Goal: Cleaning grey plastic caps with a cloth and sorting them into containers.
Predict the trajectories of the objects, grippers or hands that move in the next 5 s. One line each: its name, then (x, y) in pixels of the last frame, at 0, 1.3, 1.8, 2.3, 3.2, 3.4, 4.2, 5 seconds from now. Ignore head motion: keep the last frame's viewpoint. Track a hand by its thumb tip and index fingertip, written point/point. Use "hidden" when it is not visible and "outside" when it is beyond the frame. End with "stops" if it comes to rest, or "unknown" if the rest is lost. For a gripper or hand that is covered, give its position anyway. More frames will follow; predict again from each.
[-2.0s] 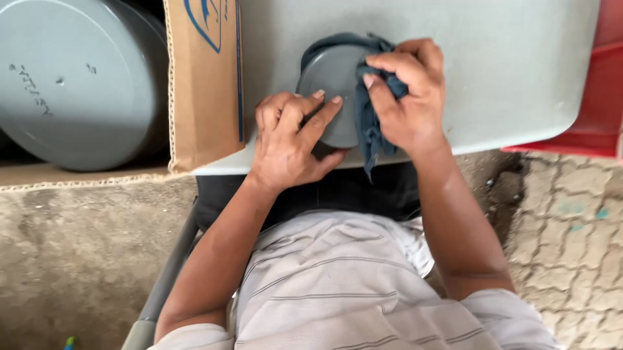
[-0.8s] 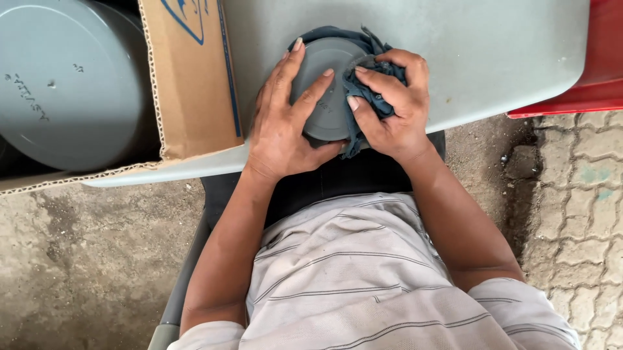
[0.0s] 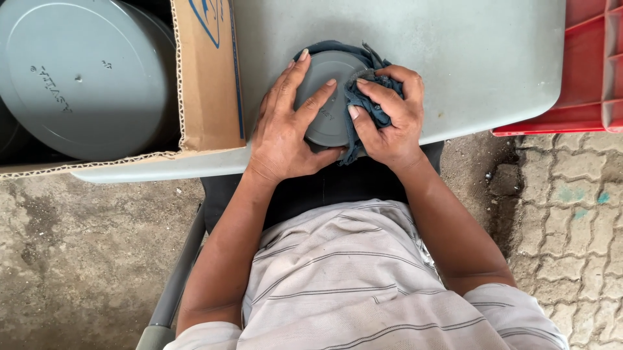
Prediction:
grey plastic cap: (335, 98) (345, 122) (348, 125) (347, 130) (352, 135) (354, 134) (347, 130) (350, 119)
small dark blue rag: (370, 103) (386, 128) (388, 135) (384, 137) (394, 142) (395, 140) (389, 136) (391, 113)
left hand: (343, 145)/(334, 83) (350, 169)/(351, 106) (352, 168)/(359, 108) (352, 174)/(353, 117) (357, 179)/(358, 122) (359, 178)/(360, 122) (361, 177)/(346, 109) (356, 166)/(352, 101)
right hand: (354, 105)/(360, 83) (368, 132)/(376, 110) (367, 141)/(375, 115) (365, 149)/(373, 121) (375, 146)/(384, 121) (374, 145)/(384, 121) (373, 136)/(382, 111) (376, 109)/(379, 91)

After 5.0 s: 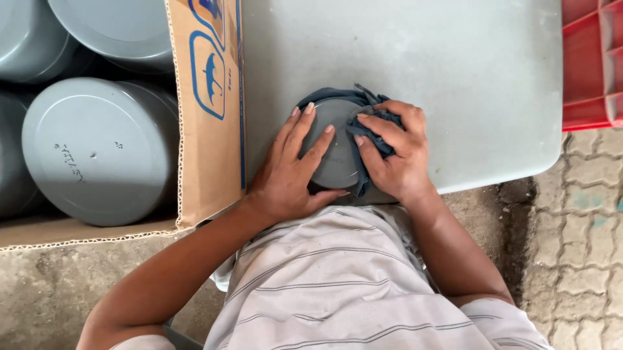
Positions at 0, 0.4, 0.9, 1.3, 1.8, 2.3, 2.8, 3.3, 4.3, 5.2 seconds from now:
grey plastic cap: (336, 143) (332, 146) (334, 145) (334, 131) (338, 123) (333, 135) (328, 140) (329, 138) (326, 124) (332, 135)
small dark blue rag: (374, 136) (372, 136) (352, 171) (365, 136) (371, 127) (363, 132) (362, 127) (352, 158) (335, 164) (365, 132)
large dark blue cloth: (336, 95) (336, 95) (336, 95) (336, 95) (336, 95) (319, 91) (315, 96) (344, 95) (349, 86) (316, 76)
left hand: (345, 187)/(335, 127) (344, 193)/(326, 132) (339, 192)/(330, 133) (330, 174)/(327, 123) (337, 175)/(330, 132) (339, 180)/(331, 140) (348, 193)/(326, 159) (335, 179)/(332, 134) (324, 165)/(319, 126) (338, 181)/(332, 139)
right hand: (360, 133)/(360, 117) (362, 129)/(360, 112) (335, 171)/(336, 160) (350, 133)/(352, 119) (357, 117)/(358, 105) (356, 115)/(355, 105) (356, 122)/(354, 114) (342, 157)/(342, 144) (325, 178)/(322, 164) (360, 113)/(358, 103)

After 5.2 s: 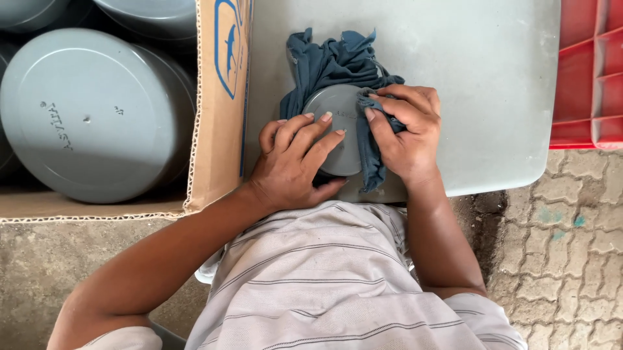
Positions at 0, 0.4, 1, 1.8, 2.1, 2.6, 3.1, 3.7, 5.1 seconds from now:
small dark blue rag: (376, 129) (349, 163) (352, 157) (352, 157) (351, 157) (359, 135) (376, 115) (376, 128) (366, 154)
large dark blue cloth: (333, 66) (335, 67) (332, 67) (332, 67) (332, 67) (325, 65) (314, 69) (303, 75) (301, 89)
left hand: (341, 177)/(342, 133) (333, 171)/(341, 119) (334, 166)/(340, 118) (337, 167)/(341, 118) (337, 167)/(341, 118) (335, 172)/(337, 117) (346, 175)/(342, 126) (343, 175)/(336, 128) (344, 181)/(340, 132)
right hand: (373, 109)/(372, 99) (339, 165)/(337, 150) (342, 157)/(341, 149) (343, 157)/(342, 149) (342, 157)/(342, 149) (352, 119)/(355, 113) (362, 111)/(369, 96) (373, 111)/(375, 100) (359, 142)/(359, 127)

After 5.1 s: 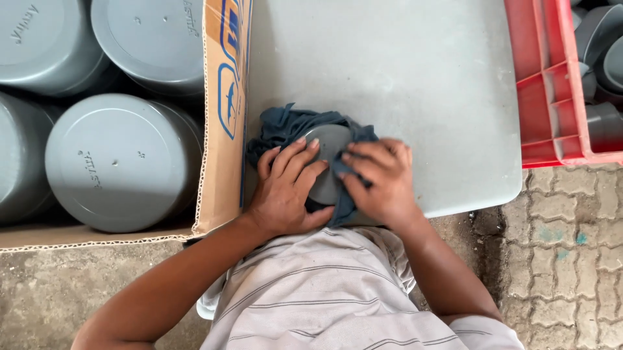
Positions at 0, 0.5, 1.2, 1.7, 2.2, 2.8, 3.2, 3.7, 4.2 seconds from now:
grey plastic cap: (328, 163) (328, 167) (325, 161) (322, 156) (338, 153) (340, 155) (334, 161) (343, 172) (341, 165)
small dark blue rag: (350, 181) (345, 186) (350, 160) (348, 156) (366, 172) (383, 161) (353, 161) (391, 165) (365, 161)
large dark blue cloth: (290, 128) (287, 134) (283, 134) (281, 132) (285, 135) (288, 135) (293, 130) (365, 210) (356, 205)
left hand: (334, 206)/(326, 163) (331, 208)/(328, 151) (332, 204)/(324, 151) (337, 195)/(324, 151) (341, 194)/(329, 144) (345, 194)/(328, 151) (342, 203)/(335, 132) (355, 222)/(329, 149) (342, 202)/(322, 125)
right hand: (344, 170)/(342, 158) (335, 183)/(336, 172) (343, 149)/(343, 138) (332, 181)/(334, 155) (352, 176)/(352, 162) (375, 161)/(373, 153) (339, 183)/(335, 165) (387, 156)/(387, 154) (351, 164)/(353, 147)

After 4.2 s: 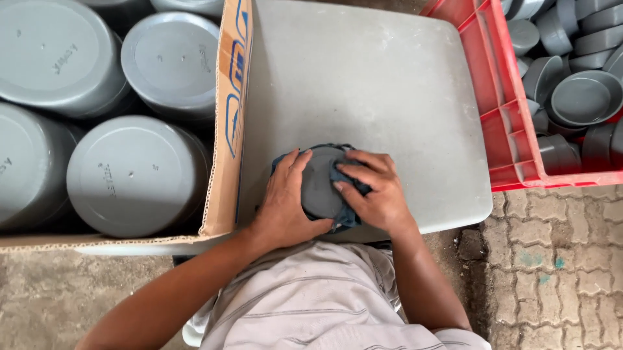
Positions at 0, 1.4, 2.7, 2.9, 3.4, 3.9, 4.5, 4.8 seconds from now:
grey plastic cap: (328, 182) (320, 171) (319, 169) stops
small dark blue rag: (349, 179) (339, 177) (326, 175) (345, 148) (343, 149) (343, 149) (332, 175) (343, 147)
large dark blue cloth: (343, 218) (326, 211) (338, 145) (333, 210) (334, 209) (335, 210) (342, 134) (329, 206)
left hand: (330, 215)/(311, 147) (333, 211)/(300, 155) (323, 206)/(311, 157) (323, 209)/(313, 160) (325, 208)/(318, 159) (322, 208)/(315, 160) (326, 201)/(314, 155) (327, 202)/(313, 153)
right hand: (337, 181)/(339, 166) (326, 197)/(322, 181) (317, 196)/(311, 177) (329, 162)/(324, 145) (330, 159)/(326, 139) (330, 161)/(328, 142) (321, 194)/(315, 177) (327, 166)/(322, 149)

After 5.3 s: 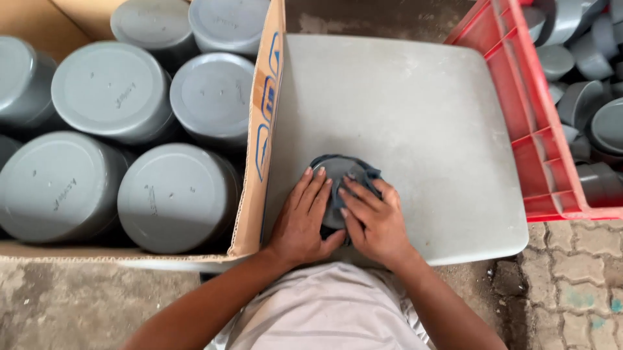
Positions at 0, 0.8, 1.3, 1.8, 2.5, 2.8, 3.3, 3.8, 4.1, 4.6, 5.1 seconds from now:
grey plastic cap: (337, 192) (337, 193) (336, 200) (335, 197) (329, 187) (330, 190) (329, 191) (337, 203) (349, 204) stops
small dark blue rag: (355, 189) (362, 171) (343, 168) (361, 182) (374, 193) (349, 196) (340, 204) (360, 195) (381, 190) (374, 189) (380, 194)
large dark blue cloth: (341, 161) (353, 231) (350, 236) (345, 239) (380, 203) stops
left hand: (346, 227)/(331, 181) (350, 233)/(333, 186) (345, 230)/(325, 179) (346, 231)/(334, 185) (342, 222)/(319, 178) (342, 226)/(327, 178) (340, 229)/(320, 178) (357, 224)/(326, 185) (357, 231)/(335, 178) (357, 232)/(343, 189) (355, 233)/(339, 186)
right hand: (340, 209)/(336, 192) (355, 183)/(349, 168) (337, 181)/(335, 173) (352, 195)/(351, 189) (370, 203)/(369, 196) (335, 217)/(332, 203) (332, 233)/(332, 209) (358, 247)/(356, 202) (400, 200)/(385, 171) (398, 208)/(375, 183) (386, 205)/(391, 211)

